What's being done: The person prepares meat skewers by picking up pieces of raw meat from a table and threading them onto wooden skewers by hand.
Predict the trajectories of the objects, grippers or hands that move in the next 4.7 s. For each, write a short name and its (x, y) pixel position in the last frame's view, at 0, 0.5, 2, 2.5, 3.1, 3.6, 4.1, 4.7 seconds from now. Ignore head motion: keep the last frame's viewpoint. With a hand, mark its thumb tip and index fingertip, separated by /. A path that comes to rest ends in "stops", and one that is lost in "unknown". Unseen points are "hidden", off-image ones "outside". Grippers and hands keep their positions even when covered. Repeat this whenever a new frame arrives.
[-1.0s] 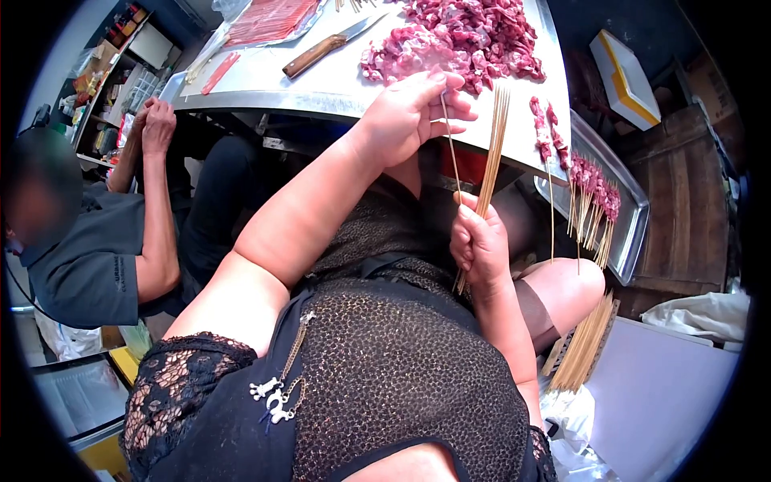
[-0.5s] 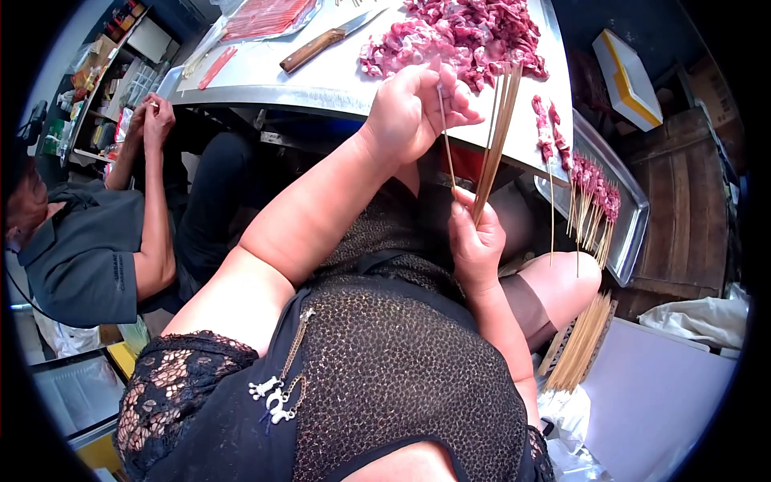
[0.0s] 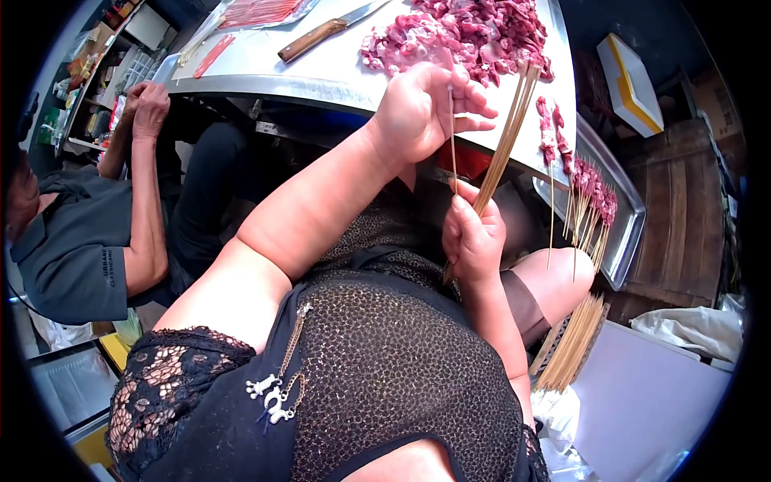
bundle of wooden skewers: (498, 166) (525, 126) (522, 139) (524, 134) (521, 132) (522, 134) (549, 140) (537, 146)
single wooden skewer: (453, 147) (477, 99) (486, 111) (482, 111) (478, 112) (480, 118) (511, 105) (497, 113)
red piece of raw meat: (449, 75) (476, 80) (490, 134) (489, 140) (487, 143) (490, 148) (514, 134) (502, 143)
pale fatty piece of raw meat: hidden hidden (457, 24) (461, 32) (465, 36) (465, 44) (485, 55) (487, 64)
left hand: (443, 72)/(461, 84) (475, 93)/(489, 104) (452, 30)/(458, 31) (455, 32)/(459, 26) (459, 36)/(475, 42) (461, 49)/(478, 54) (477, 65)/(477, 48) (492, 58)/(494, 44)
right hand: (456, 199)/(452, 183) (478, 163)/(475, 145) (492, 170)/(490, 156) (494, 178)/(491, 161) (493, 179)/(491, 164) (498, 184)/(496, 171) (516, 171)/(516, 157) (505, 180)/(503, 165)

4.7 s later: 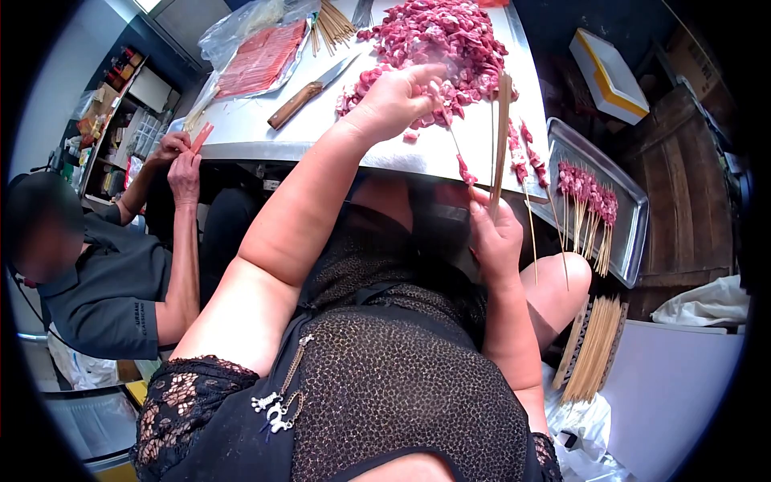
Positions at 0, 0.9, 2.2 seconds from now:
single wooden skewer: (457, 145) (442, 154) (446, 161)
red piece of raw meat: (466, 171) (458, 187) (464, 191)
pale fatty piece of raw meat: (438, 101) (414, 91) (417, 102)
left hand: (440, 95)/(442, 80) (406, 86)/(418, 89) (412, 98)/(421, 105)
right hand: (475, 205)/(472, 191) (468, 219)/(465, 206) (479, 222)/(474, 210)

